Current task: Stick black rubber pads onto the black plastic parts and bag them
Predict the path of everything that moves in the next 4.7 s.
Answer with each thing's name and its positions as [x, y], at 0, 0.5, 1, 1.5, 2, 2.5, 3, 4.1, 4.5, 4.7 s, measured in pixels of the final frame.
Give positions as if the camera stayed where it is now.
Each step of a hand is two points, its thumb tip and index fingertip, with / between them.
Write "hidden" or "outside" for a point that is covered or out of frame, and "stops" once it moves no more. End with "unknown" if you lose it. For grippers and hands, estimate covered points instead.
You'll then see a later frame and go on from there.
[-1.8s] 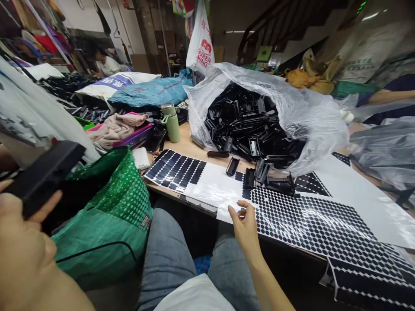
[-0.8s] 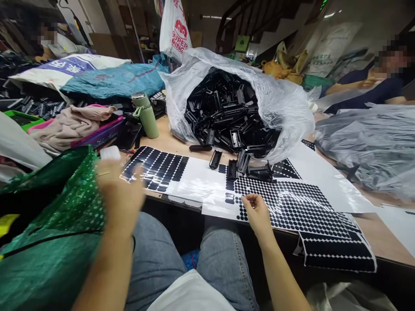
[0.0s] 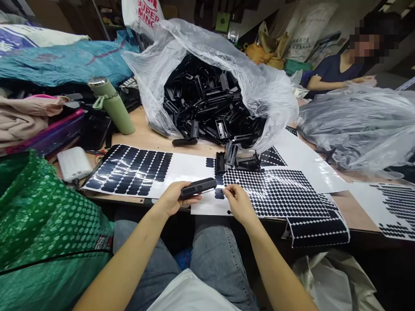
black plastic part: [198, 187] [198, 199] [192, 192] [194, 192] [195, 201] [197, 204] [197, 204] hidden hidden hidden
black plastic part: [185, 142] [185, 142] [185, 142] [185, 142] [185, 142] [185, 142] [185, 142] [187, 142] [194, 158] [191, 161]
black plastic part: [195, 130] [195, 130] [195, 130] [195, 130] [195, 130] [195, 130] [195, 130] [183, 137] [191, 151] [187, 149]
left hand: [191, 183]/[197, 186] [197, 193]/[204, 194] [187, 188]/[191, 189] [187, 188]/[192, 190] [196, 193]/[199, 196] [199, 196]/[201, 199] [200, 196]/[202, 200] [181, 144]/[178, 135] [189, 160]/[185, 153] [187, 158]/[184, 150]
right hand: [224, 189]/[223, 193] [211, 194]/[209, 199] [221, 188]/[223, 187] [222, 191]/[221, 194] [204, 198]/[205, 204] [206, 200]/[206, 205] [207, 200]/[207, 206] [224, 188]/[228, 188] [231, 185]/[229, 186] [227, 184]/[226, 186]

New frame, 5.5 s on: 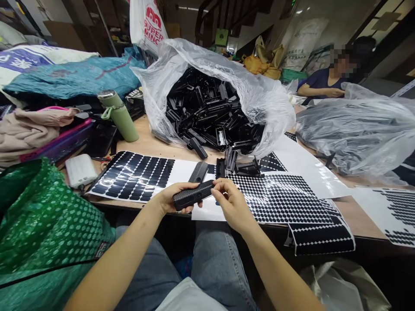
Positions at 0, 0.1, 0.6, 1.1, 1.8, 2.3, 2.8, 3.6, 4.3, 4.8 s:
black plastic part: [198, 175] [199, 178] [203, 187] [193, 184] [188, 185] [200, 187] [201, 187] [186, 189] hidden hidden
black plastic part: [193, 195] [192, 200] [193, 208] [192, 203] [190, 201] [189, 210] [190, 212] [189, 213] hidden hidden
black plastic part: [198, 148] [198, 148] [198, 148] [198, 148] [198, 148] [198, 148] [198, 148] [198, 148] [195, 150] [194, 160]
left hand: [197, 183]/[203, 194] [199, 189]/[204, 201] [202, 195]/[207, 209] [193, 193]/[200, 200] [192, 192]/[199, 199] [200, 197]/[204, 206] [202, 198]/[206, 208] [191, 199]/[196, 208] [195, 153]/[190, 158] [195, 158]/[193, 160]
right hand: [217, 189]/[216, 193] [211, 193]/[210, 199] [208, 202]/[207, 210] [221, 191]/[223, 189] [218, 193]/[217, 196] [200, 206]/[199, 213] [201, 208]/[201, 215] [195, 214]/[209, 208] [212, 212]/[217, 207] [223, 202]/[223, 201]

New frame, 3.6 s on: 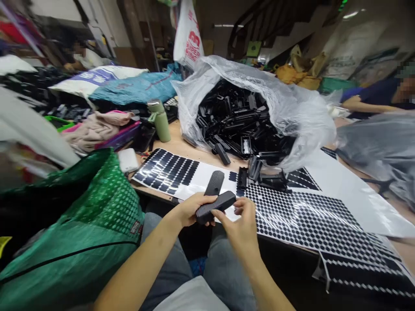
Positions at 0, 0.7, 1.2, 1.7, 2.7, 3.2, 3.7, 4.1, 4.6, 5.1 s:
black plastic part: [222, 155] [222, 153] [220, 162] [215, 196] [219, 213] [220, 215] [219, 217] [225, 207] [221, 208] [220, 211]
left hand: [216, 196]/[220, 205] [223, 155]/[217, 160] [221, 160]/[219, 162] [215, 192]/[218, 196] [225, 206]/[229, 213] [227, 208]/[231, 214] [228, 207]/[230, 213] [226, 213]/[229, 208] [227, 199]/[228, 206] [229, 200]/[229, 208]
right hand: [219, 209]/[233, 207] [235, 212]/[239, 209] [244, 206]/[244, 206] [241, 210]/[241, 210] [227, 209]/[228, 215] [229, 210]/[227, 215] [228, 212]/[227, 216] [254, 197]/[253, 199] [236, 202]/[235, 209] [233, 204]/[232, 209]

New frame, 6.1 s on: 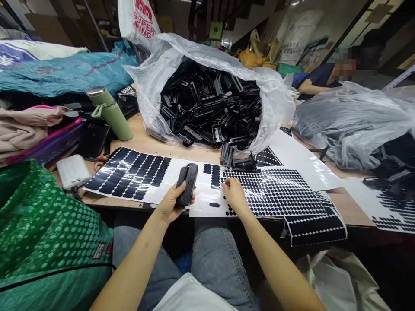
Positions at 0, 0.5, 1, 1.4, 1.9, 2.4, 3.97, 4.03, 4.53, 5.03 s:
black plastic part: [182, 181] [197, 191] [198, 192] [192, 191] [200, 193] [203, 202] [204, 204] [204, 204] [188, 204] hidden
black plastic part: [189, 184] [191, 206] [191, 208] [194, 201] [195, 206] [197, 214] [198, 218] [198, 218] [187, 220] hidden
left hand: [188, 184]/[192, 183] [195, 192]/[200, 201] [198, 195]/[202, 200] [196, 192]/[200, 194] [197, 196]/[204, 203] [200, 207]/[206, 212] [201, 208]/[205, 214] [202, 208]/[205, 214] [184, 211]/[188, 209] unknown
right hand: [224, 184]/[224, 183] [207, 192]/[207, 198] [204, 198]/[204, 202] [219, 208]/[219, 207] [222, 199]/[224, 205] [222, 205]/[223, 210] [223, 208]/[224, 214] [223, 208]/[224, 213] [215, 201]/[224, 196] [220, 198]/[223, 197]

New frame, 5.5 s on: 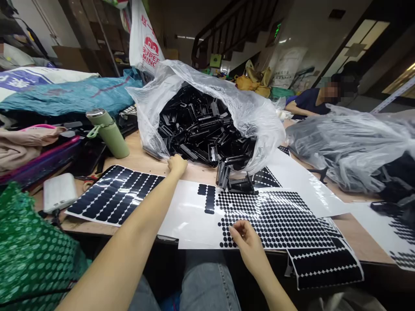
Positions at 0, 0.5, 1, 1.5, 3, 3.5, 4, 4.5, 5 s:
black plastic part: [176, 158] [185, 202] [184, 224] [186, 230] [184, 230] [184, 233] [186, 233] [171, 153] [173, 179]
black plastic part: hidden [182, 161] [182, 161] [182, 161] [182, 161] [182, 161] [182, 161] [177, 159] [170, 174]
left hand: [186, 159]/[179, 157] [177, 196]/[179, 199] [180, 214]/[185, 211] [185, 218]/[189, 218] [178, 216]/[182, 218] [179, 218]/[183, 220] [180, 220]/[183, 222] [182, 167]/[183, 165] [165, 172]/[165, 177]
right hand: [232, 226]/[233, 229] [219, 203]/[218, 205] [201, 215]/[201, 220] [199, 221]/[198, 226] [205, 220]/[208, 224] [205, 223]/[209, 227] [207, 222]/[208, 228] [212, 214]/[218, 212] [205, 195]/[207, 193]

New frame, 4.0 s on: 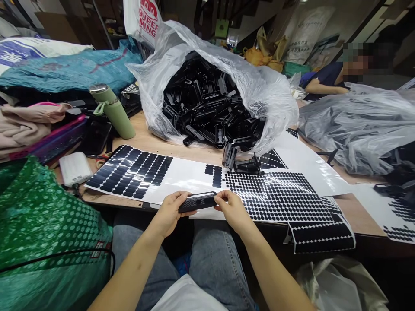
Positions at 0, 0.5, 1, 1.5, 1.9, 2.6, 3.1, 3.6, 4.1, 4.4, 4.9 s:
black plastic part: [197, 202] [179, 130] [182, 156] [179, 185] [184, 191] [189, 200] [190, 202] [191, 202] [191, 202] [190, 191] [191, 191]
black plastic part: [189, 141] [184, 137] [177, 152] [179, 177] [183, 183] [189, 193] [190, 195] [190, 195] [191, 195] [190, 198] [191, 199]
left hand: [190, 192]/[193, 194] [189, 145]/[191, 143] [173, 149]/[173, 154] [167, 177]/[168, 177] [173, 183]/[175, 184] [182, 188]/[184, 188] [183, 190]/[187, 191] [184, 190]/[188, 191] [184, 190]/[186, 191] [181, 190]/[183, 190] [188, 188]/[191, 188]
right hand: [215, 195]/[216, 200] [220, 188]/[225, 187] [211, 173]/[213, 172] [213, 171]/[212, 176] [216, 181]/[218, 181] [207, 190]/[209, 194] [210, 193]/[211, 197] [210, 193]/[211, 197] [209, 192]/[213, 195] [231, 184]/[232, 185] [210, 190]/[209, 193]

